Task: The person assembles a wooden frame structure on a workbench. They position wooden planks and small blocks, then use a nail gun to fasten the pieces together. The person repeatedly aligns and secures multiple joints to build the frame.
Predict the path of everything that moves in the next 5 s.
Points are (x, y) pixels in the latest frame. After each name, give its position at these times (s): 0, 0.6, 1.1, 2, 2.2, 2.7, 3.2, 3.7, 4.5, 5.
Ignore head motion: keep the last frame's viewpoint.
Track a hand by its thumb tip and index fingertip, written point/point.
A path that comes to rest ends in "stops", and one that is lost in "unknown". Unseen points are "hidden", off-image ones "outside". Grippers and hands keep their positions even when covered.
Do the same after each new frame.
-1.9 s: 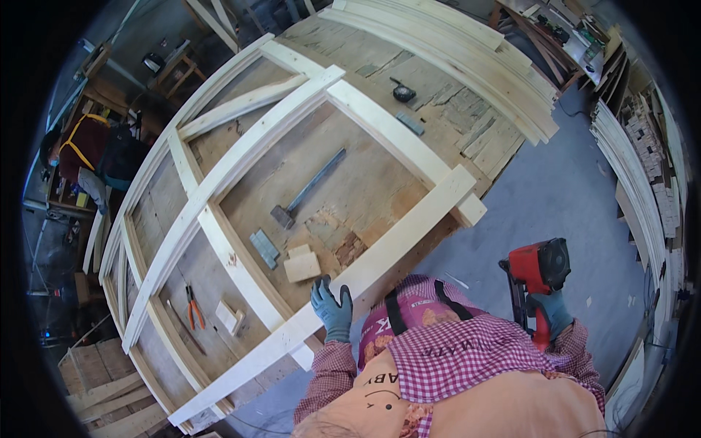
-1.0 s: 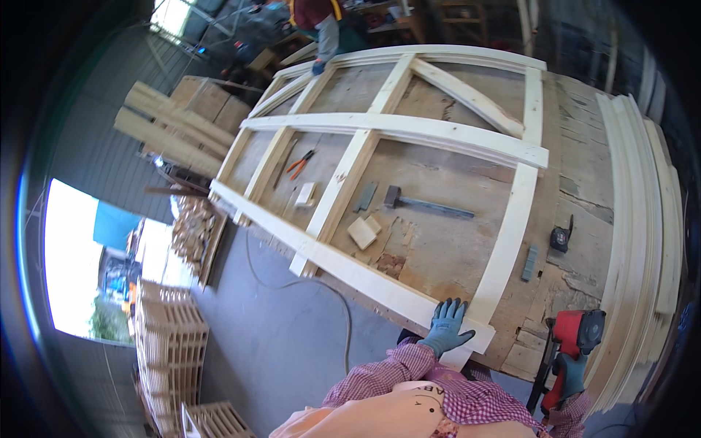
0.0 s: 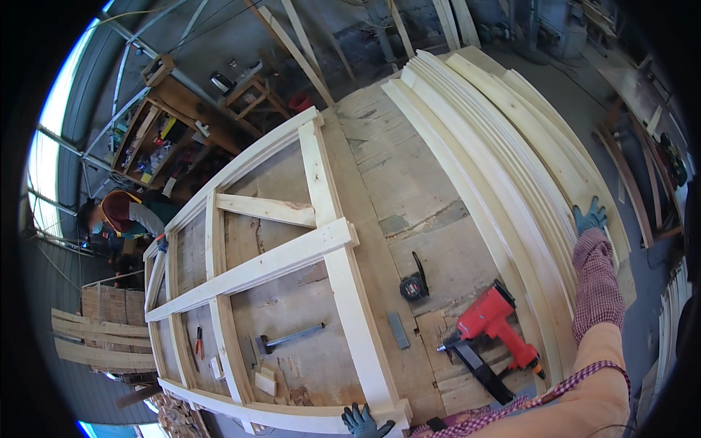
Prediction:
short wooden brace plank: (526, 128) (536, 137) (509, 156) (263, 214) (262, 212) (272, 209) (273, 204) stops
left hand: (392, 421)/(362, 404) (391, 425)/(360, 407) (376, 407)/(362, 396) (372, 395)/(370, 393) (372, 396)/(370, 394) (370, 398)/(368, 395) (369, 399)/(367, 396) stops
right hand: (576, 212)/(597, 196) (578, 209)/(590, 203) (580, 233)/(575, 230) (299, 219)/(308, 218) (302, 214)/(312, 212) (322, 175)/(327, 172) (330, 214)/(339, 187) (348, 197)/(349, 189) (343, 216)/(338, 193) (349, 209)/(350, 189)

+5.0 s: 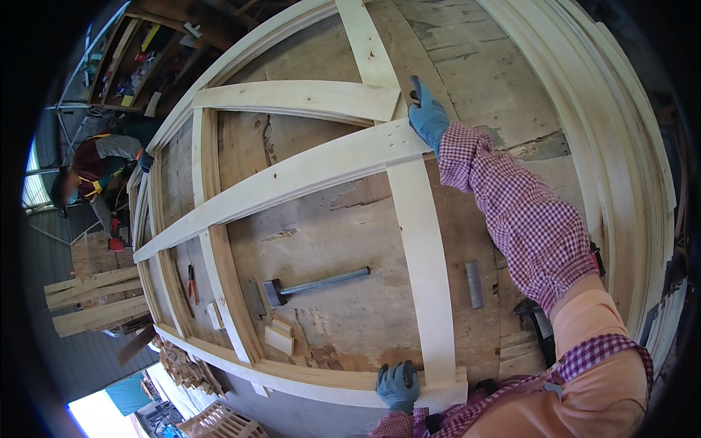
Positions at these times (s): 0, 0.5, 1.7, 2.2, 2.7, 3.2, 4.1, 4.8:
red pneumatic nail gun: (532, 312) (532, 312) (570, 277) (543, 343) (542, 346) (547, 343) (323, 85) (328, 91)
left hand: (408, 368)/(407, 363) (409, 367)/(408, 362) (412, 362)/(406, 347) (344, 184)/(318, 155) (373, 120)/(355, 93) (376, 117)/(364, 92) (368, 121)/(355, 91) (373, 122)/(362, 93)
right hand: (413, 106)/(414, 80) (412, 106)/(397, 85) (574, 292)/(584, 271) (549, 345)/(561, 324) (544, 355)/(548, 341) (538, 352)/(539, 342) (436, 119)/(446, 139) (417, 118)/(428, 124)

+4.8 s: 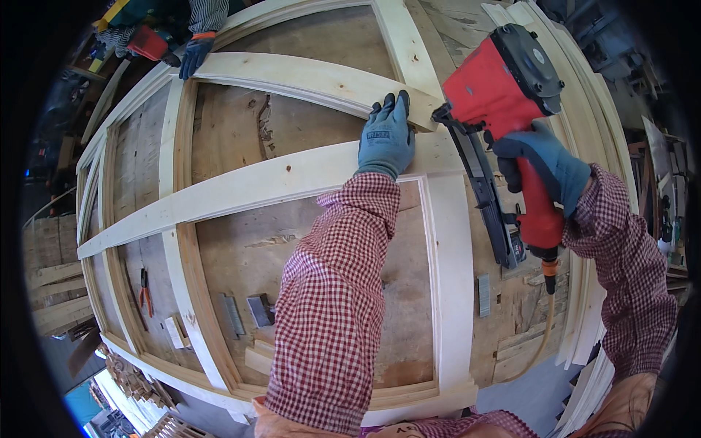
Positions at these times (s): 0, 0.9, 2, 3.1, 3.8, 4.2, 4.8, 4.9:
red pneumatic nail gun: (502, 101) (579, 219) (570, 305) (577, 279) (580, 304) stops
short wooden brace plank: (313, 79) (316, 80) (280, 98) stops
large wooden lattice frame: (174, 209) (174, 209) (174, 209) (174, 209) (248, 299) (166, 327) (175, 357) (176, 368)
left hand: (404, 127)/(399, 94) (398, 125)/(393, 92) (409, 369)/(406, 351) outside outside outside stops
right hand: (497, 142)/(499, 148) (567, 261)/(567, 274) (557, 313)/(558, 310) (569, 258)/(578, 244) (460, 338)/(451, 324) (465, 353)/(452, 350) (456, 338)/(444, 340) (461, 338)/(447, 340)

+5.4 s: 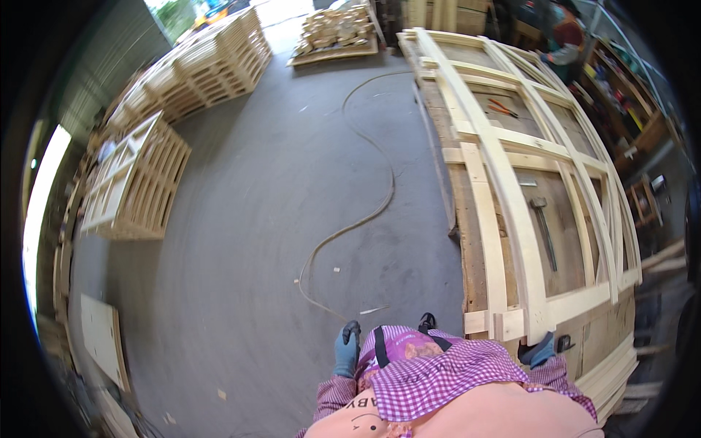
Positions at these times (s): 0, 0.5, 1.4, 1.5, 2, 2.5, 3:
large wooden lattice frame: (572, 157) (581, 157) (588, 157) (586, 157) (585, 155) (586, 151) (576, 135)
left hand: (355, 332)/(354, 325) (410, 298)/(420, 305) (477, 311)/(481, 320) (476, 312)/(481, 321) (501, 307)/(499, 316) (492, 311)/(493, 321) (440, 298)/(447, 314)
right hand: (543, 325)/(533, 318) (525, 326)/(516, 317) (566, 313)/(560, 318) (575, 312)/(563, 303) (582, 299)/(566, 300) (583, 301)/(567, 303) (570, 291)/(552, 290)

